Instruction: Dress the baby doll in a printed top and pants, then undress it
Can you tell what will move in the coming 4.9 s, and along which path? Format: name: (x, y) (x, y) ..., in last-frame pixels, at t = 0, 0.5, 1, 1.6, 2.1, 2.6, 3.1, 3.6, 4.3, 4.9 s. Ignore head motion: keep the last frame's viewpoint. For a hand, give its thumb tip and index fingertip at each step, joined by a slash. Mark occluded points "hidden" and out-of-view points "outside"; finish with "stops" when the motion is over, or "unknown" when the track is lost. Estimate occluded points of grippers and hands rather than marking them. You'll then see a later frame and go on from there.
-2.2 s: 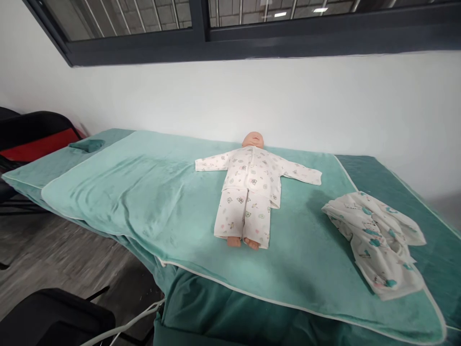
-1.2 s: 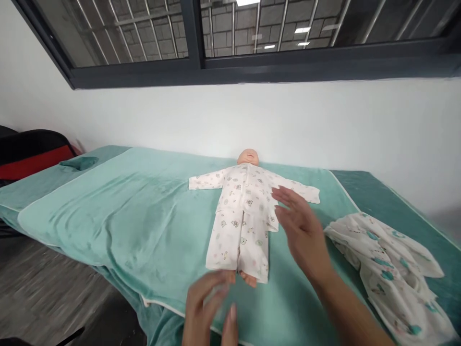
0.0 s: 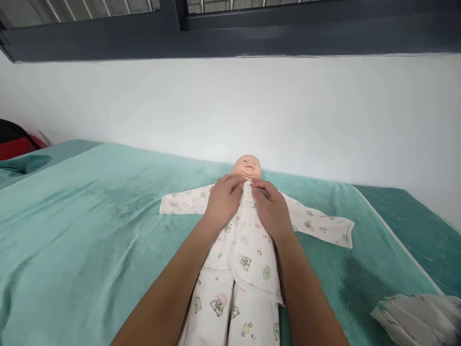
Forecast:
left hand: (239, 183)/(250, 181) (236, 187)/(254, 184) (236, 184)/(248, 184) (235, 196)/(248, 195) (235, 196)/(248, 195) (237, 196)/(249, 196) (243, 200)/(249, 198) (242, 199)/(251, 197) (248, 214)/(247, 223) (242, 220)/(245, 224)
right hand: (257, 190)/(251, 186) (255, 188)/(248, 179) (257, 189)/(252, 184) (263, 205)/(250, 204) (261, 207)/(249, 202) (260, 208)/(247, 201) (259, 204)/(252, 195) (256, 206)/(251, 185) unknown

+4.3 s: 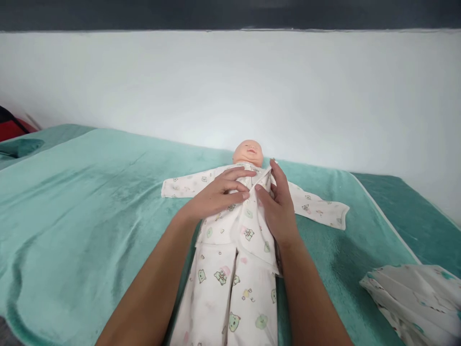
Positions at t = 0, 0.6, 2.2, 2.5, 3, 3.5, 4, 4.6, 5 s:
baby doll: (243, 210) (243, 210) (243, 210) (243, 210) (243, 210) (243, 210) (238, 205) (244, 204) (259, 205)
white printed baby top: (245, 216) (244, 216) (290, 210) (286, 212) (284, 230) (291, 198) (209, 198) (206, 206) (215, 206)
left hand: (251, 194)/(249, 203) (245, 199)/(248, 203) (197, 180)/(189, 174) (202, 174)/(206, 167) (209, 174)/(216, 169) (214, 173)/(220, 167) (200, 174)/(207, 168) (200, 174)/(205, 169) (195, 176)/(201, 169)

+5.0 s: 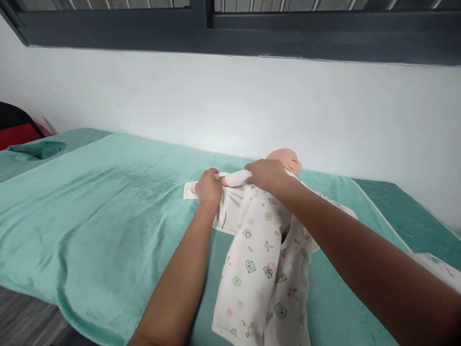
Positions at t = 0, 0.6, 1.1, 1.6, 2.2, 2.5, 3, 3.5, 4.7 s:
baby doll: (275, 205) (277, 205) (263, 202) (264, 200) (264, 200) (261, 198) (253, 196) (243, 193) (254, 194)
white printed baby top: (230, 207) (232, 207) (225, 208) (305, 219) (305, 220) (309, 225) (308, 220) (304, 219) (309, 221)
white printed baby pants: (267, 261) (267, 261) (267, 261) (267, 261) (267, 261) (267, 261) (267, 261) (267, 261) (251, 262)
left hand: (213, 179)/(218, 173) (217, 182)/(224, 170) (217, 181)/(220, 175) (216, 182)/(219, 177) (270, 185)/(277, 181) (306, 201)/(302, 200) (295, 190)/(298, 186) (284, 185)/(290, 177) unknown
right hand: (248, 179)/(251, 178) (248, 177)/(250, 176) (240, 173)/(239, 171) (311, 205)/(300, 189) (311, 197)/(311, 191) (311, 197)/(310, 195) (323, 201)/(317, 195) (330, 197)/(329, 191) (258, 181)/(260, 176)

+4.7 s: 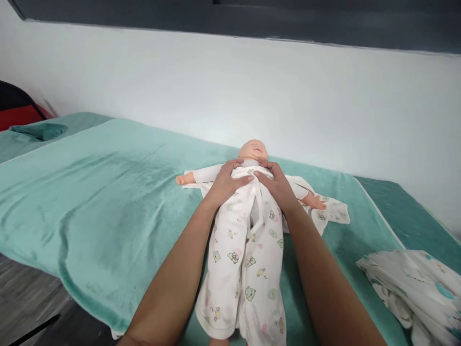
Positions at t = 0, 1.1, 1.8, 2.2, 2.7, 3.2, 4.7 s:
white printed baby pants: (245, 248) (245, 262) (253, 250) (249, 256) (250, 265) (251, 269) (257, 277)
right hand: (257, 171)/(260, 167) (273, 226)/(277, 217) (281, 211)/(282, 212) (268, 237)/(278, 233) (282, 240)/(284, 240) (271, 267)/(275, 266) (266, 311)/(275, 288)

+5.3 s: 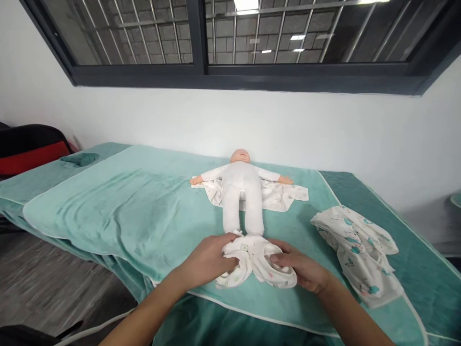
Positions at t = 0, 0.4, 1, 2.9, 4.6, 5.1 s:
baby doll: (241, 181) (241, 181) (241, 181) (241, 181) (219, 160) (183, 157)
white printed baby pants: (254, 260) (246, 277) (247, 198) (248, 204) (198, 221) (198, 221)
left hand: (235, 260)/(244, 249) (226, 279)/(237, 260) (222, 199)/(226, 196) (237, 228)/(236, 210) (223, 163)/(228, 168) (180, 157)/(184, 166)
right hand: (270, 260)/(257, 250) (260, 269)/(275, 272) (262, 202)/(265, 192) unknown

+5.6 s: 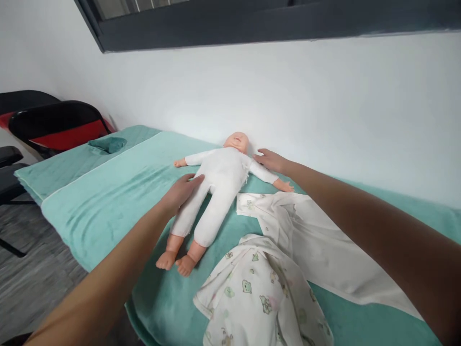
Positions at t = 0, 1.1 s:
baby doll: (224, 172) (268, 228)
white printed baby top: (321, 240) outside
white printed baby pants: (259, 296) outside
left hand: (204, 176)/(201, 178) (429, 298)/(415, 273)

